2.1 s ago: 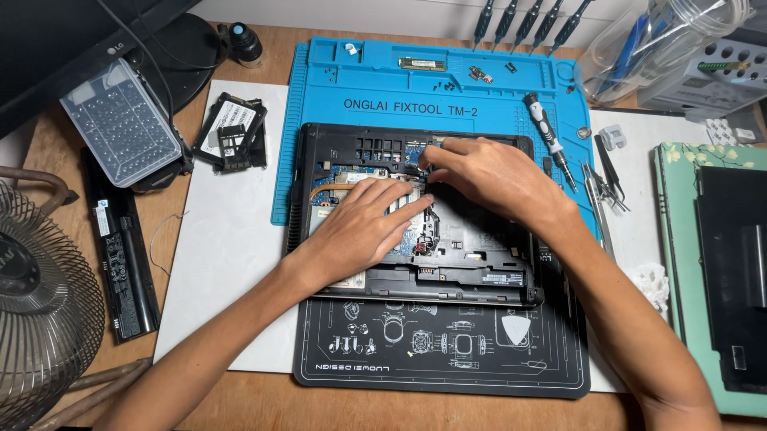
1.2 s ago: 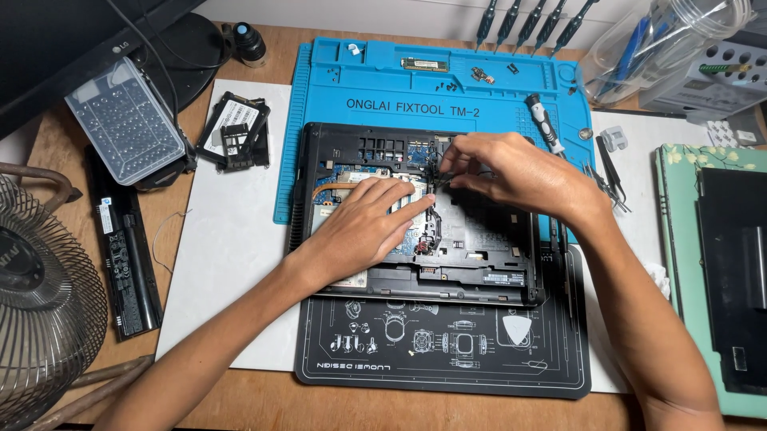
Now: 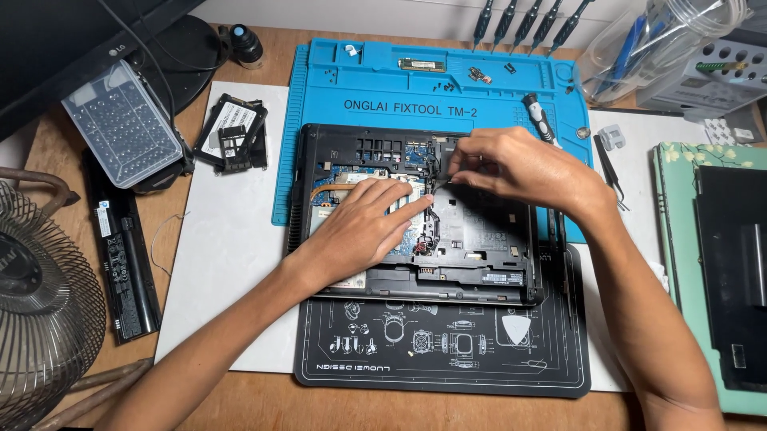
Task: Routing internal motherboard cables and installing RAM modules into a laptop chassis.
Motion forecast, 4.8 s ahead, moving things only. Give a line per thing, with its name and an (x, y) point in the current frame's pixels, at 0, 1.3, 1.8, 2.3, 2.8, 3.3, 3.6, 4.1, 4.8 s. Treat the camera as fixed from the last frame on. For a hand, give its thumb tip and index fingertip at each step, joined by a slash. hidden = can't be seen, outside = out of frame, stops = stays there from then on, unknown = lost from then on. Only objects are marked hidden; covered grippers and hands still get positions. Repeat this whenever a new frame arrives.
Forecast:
thin black internal cable: (441, 182) (438, 182) (423, 179) (423, 177) (431, 175) (432, 176) (434, 179) (444, 185) (430, 178)
right hand: (453, 181)/(457, 179) (453, 190)/(448, 181) (430, 180)/(421, 181) (438, 174)/(424, 175) (439, 180)/(434, 153) (440, 175)/(441, 170) (441, 170)/(443, 166) (467, 165)/(454, 145) (439, 183)/(429, 163)

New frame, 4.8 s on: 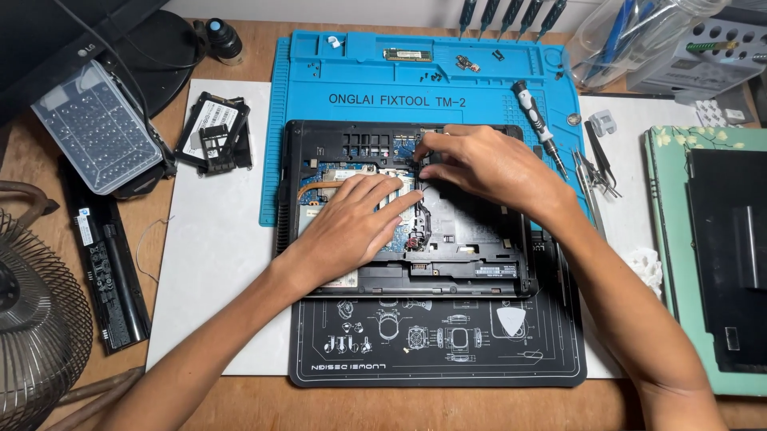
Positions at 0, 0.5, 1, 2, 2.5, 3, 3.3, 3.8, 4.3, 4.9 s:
left hand: (395, 219)/(416, 198) (396, 219)/(415, 198) (398, 217)/(412, 195) (384, 207)/(415, 188) (382, 206)/(417, 188) (375, 196)/(412, 190) (376, 196)/(417, 193) (365, 196)/(411, 195) (363, 199)/(420, 185) (358, 206)/(418, 180)
right hand: (427, 178)/(416, 157) (431, 178)/(430, 173) (425, 177)/(427, 169) (427, 177)/(429, 169) (426, 170)/(428, 167) (433, 168)/(416, 169) (434, 177)/(423, 175) (426, 173)/(422, 175) (431, 168)/(425, 137) (443, 181)/(441, 159)

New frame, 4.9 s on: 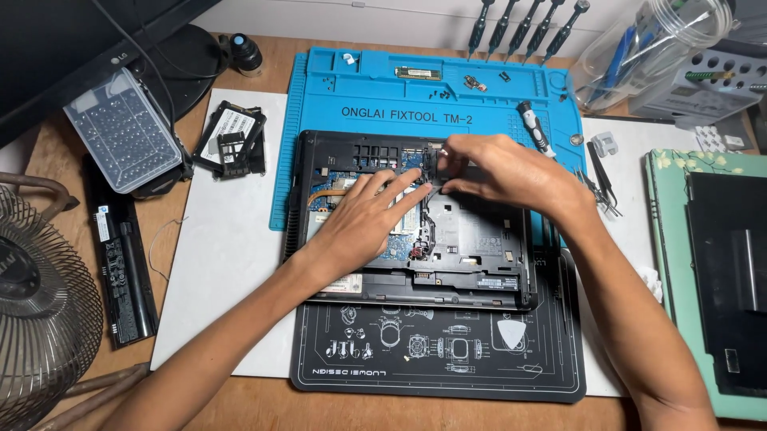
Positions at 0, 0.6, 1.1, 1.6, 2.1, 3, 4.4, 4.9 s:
thin black internal cable: (435, 183) (434, 179) (433, 178) (426, 183) (421, 184) (424, 179) (424, 171) (426, 172)
left hand: (368, 214)/(426, 191) (371, 209)/(426, 198) (371, 208)/(423, 205) (371, 207)/(422, 205) (370, 207)/(420, 207) (374, 202)/(409, 208) (368, 206)/(422, 199) (372, 205)/(422, 199)
right hand: (450, 193)/(449, 172) (443, 186)/(445, 181) (441, 191)/(445, 186) (436, 195)/(440, 190) (433, 183)/(437, 176) (436, 176)/(435, 172) (442, 161)/(439, 162) (445, 160)/(455, 160)

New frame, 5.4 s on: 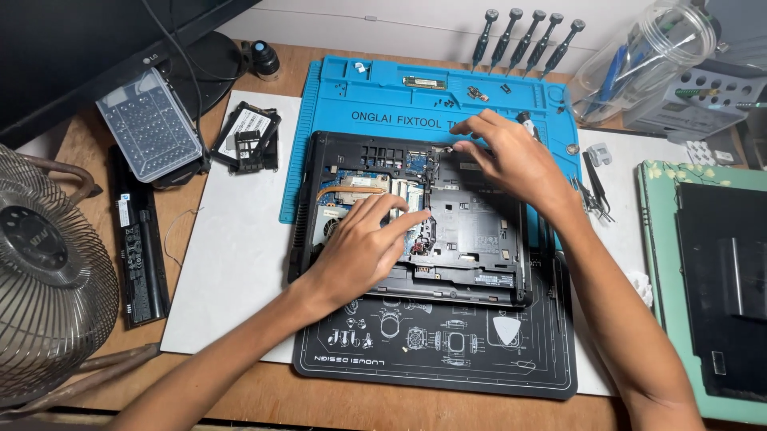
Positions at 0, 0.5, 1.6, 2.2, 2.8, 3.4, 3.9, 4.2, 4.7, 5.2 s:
open black laptop chassis: (415, 220) (415, 220) (417, 219) (420, 224) (424, 219) (423, 226) (418, 208) (421, 218) (431, 215) (423, 210)
left hand: (394, 229)/(426, 221) (422, 316)/(415, 346) (397, 291)/(404, 308) (392, 294)/(418, 311) (391, 300)/(402, 313) (376, 300)/(375, 278) (331, 219)/(314, 215) (331, 196)/(331, 190) (370, 136)/(372, 157) (398, 129)/(403, 141)
right hand: (457, 147)/(456, 138) (456, 152)/(453, 146) (454, 140)/(458, 150) (455, 150)/(465, 158) (459, 143)/(472, 153) (494, 162)/(490, 171) (519, 229)/(504, 213) (506, 277)/(506, 252) (466, 304)/(461, 290) (441, 302)/(427, 295)

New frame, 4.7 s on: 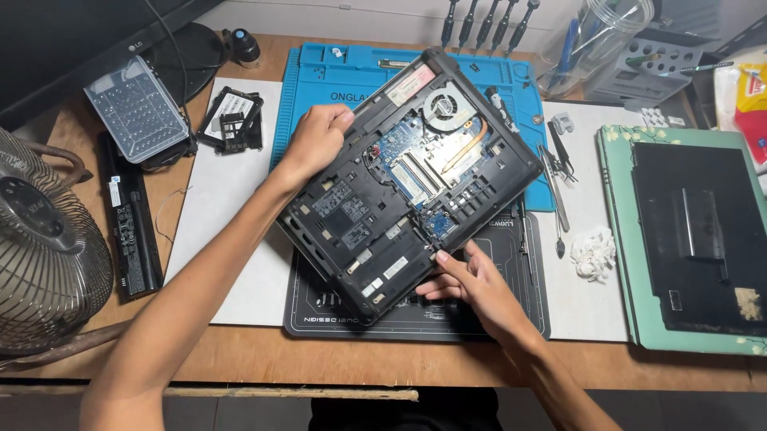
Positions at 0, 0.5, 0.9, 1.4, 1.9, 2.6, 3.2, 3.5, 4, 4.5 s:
open black laptop chassis: (407, 186) (400, 182) (406, 176) (406, 166) (406, 167) (400, 162) stops
left hand: (347, 115)/(351, 135) (374, 109)/(380, 121) (393, 107)/(370, 114) (401, 101)/(402, 104) (394, 99)/(401, 98) (374, 183)/(379, 179) (351, 128)/(372, 130) (332, 82)/(344, 85) (373, 56)/(388, 52) (372, 57)/(389, 48)
right hand: (440, 256)/(437, 248) (416, 254)/(405, 254) (415, 250)/(400, 258) (415, 232)/(391, 244) (418, 231)/(393, 240) (472, 184)/(484, 202) (557, 157)/(551, 150) (530, 147)/(531, 149) (412, 68)/(409, 49) (416, 57)/(407, 55)

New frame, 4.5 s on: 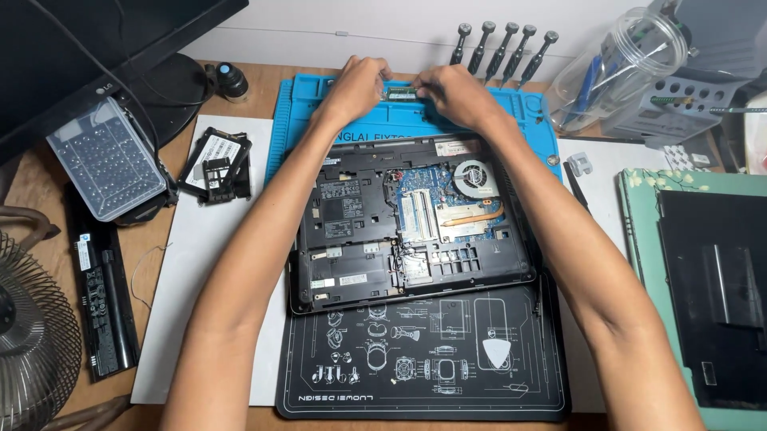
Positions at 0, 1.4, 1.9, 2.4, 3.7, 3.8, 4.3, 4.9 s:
green RAM module: (403, 92) (454, 217) (428, 195) (405, 193) (415, 193) (418, 197) (420, 196) (423, 204)
left hand: (374, 89)/(392, 79) (370, 258)/(375, 251) (413, 199)/(411, 179) (402, 180)/(409, 156) (410, 224)/(421, 187) (406, 215)/(416, 186) (412, 226)/(420, 188) (411, 229)/(412, 194)
right hand: (422, 93)/(413, 89) (455, 206)/(456, 211) (434, 188)/(434, 170) (428, 207)/(423, 190) (428, 205)/(422, 201) (431, 207)/(426, 203) (431, 206)/(425, 202) (449, 199)/(441, 176)

